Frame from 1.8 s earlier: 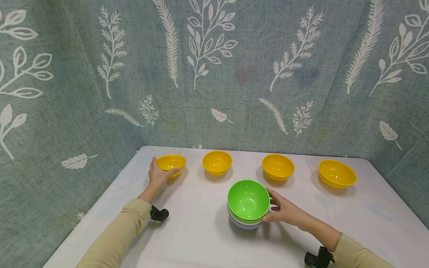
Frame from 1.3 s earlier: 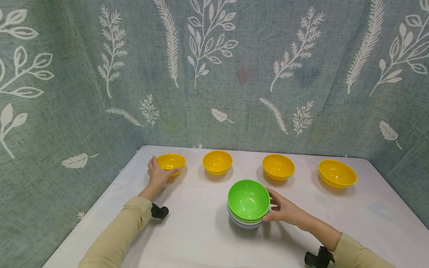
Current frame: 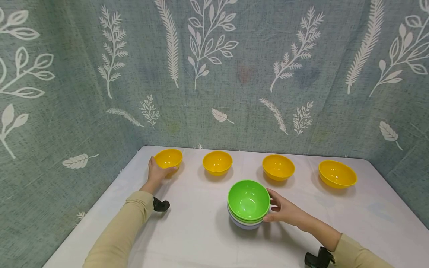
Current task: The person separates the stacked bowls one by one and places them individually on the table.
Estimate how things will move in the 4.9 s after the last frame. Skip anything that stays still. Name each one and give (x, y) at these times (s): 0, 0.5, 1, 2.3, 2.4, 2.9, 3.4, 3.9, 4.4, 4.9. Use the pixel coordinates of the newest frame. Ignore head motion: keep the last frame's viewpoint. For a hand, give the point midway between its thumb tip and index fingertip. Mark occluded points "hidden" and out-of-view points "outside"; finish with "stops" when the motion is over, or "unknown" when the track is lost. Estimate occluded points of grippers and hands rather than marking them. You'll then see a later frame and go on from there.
green bowl: (249, 200) (249, 200) (249, 200) (249, 200) (249, 200) (248, 201) (249, 200) (252, 196) (262, 191) (279, 188)
left hand: (155, 161) (158, 160) (176, 159) (225, 200) (227, 201) stops
right hand: (254, 201) (254, 200) (254, 199) (249, 198) (249, 197) (249, 199) (248, 197) (252, 194) (262, 189) (280, 186)

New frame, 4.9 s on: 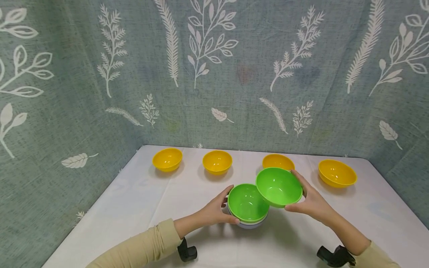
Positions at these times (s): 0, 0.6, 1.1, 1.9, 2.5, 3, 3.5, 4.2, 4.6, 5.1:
green bowl: (279, 188) (310, 191) (331, 198) (349, 208) (353, 212) (356, 215) stops
right hand: (280, 186) (311, 189) (334, 196) (350, 205) (355, 208) (357, 215) (357, 212) (334, 196) (309, 191) (284, 193)

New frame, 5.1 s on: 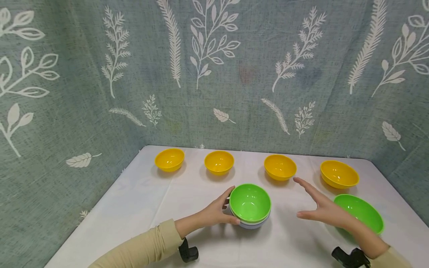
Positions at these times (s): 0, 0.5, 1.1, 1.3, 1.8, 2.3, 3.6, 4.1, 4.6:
green bowl: (250, 203) (250, 203) (250, 203) (250, 203) (250, 203) (251, 203) (252, 200) (255, 194) (261, 191)
right hand: (286, 193) (270, 193) (256, 196) (255, 197) (251, 199) (248, 200) (249, 198) (253, 191) (260, 188)

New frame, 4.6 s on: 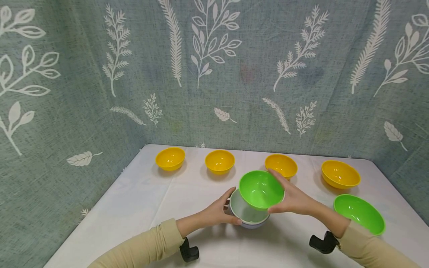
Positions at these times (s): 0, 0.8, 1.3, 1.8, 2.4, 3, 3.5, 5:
green bowl: (261, 191) (275, 188) (282, 190) (288, 192) (292, 198) (292, 202) (290, 203) (290, 205)
right hand: (260, 188) (273, 186) (280, 187) (285, 190) (289, 195) (289, 198) (288, 200) (282, 201)

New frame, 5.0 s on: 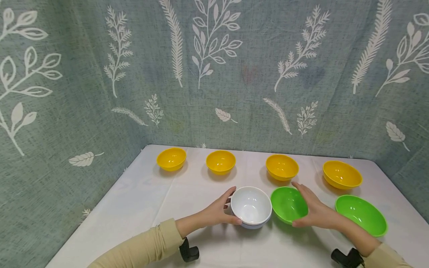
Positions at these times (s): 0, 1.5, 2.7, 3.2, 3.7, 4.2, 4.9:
white bowl: (251, 205) (252, 206) (243, 196) (232, 187) (221, 184) (215, 188) (213, 192)
left hand: (231, 201) (237, 203) (229, 193) (218, 184) (207, 183) (201, 186) (201, 191)
right hand: (283, 201) (255, 203) stops

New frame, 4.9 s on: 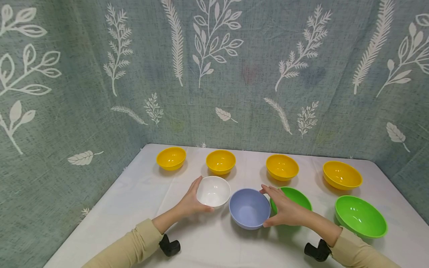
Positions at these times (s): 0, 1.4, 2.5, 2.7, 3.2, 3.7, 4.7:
left hand: (200, 191) (202, 191) (230, 201) (234, 202) (240, 205) (242, 207) (243, 207)
right hand: (254, 203) (255, 203) (263, 202) (265, 202) (274, 203) (283, 201) (297, 199)

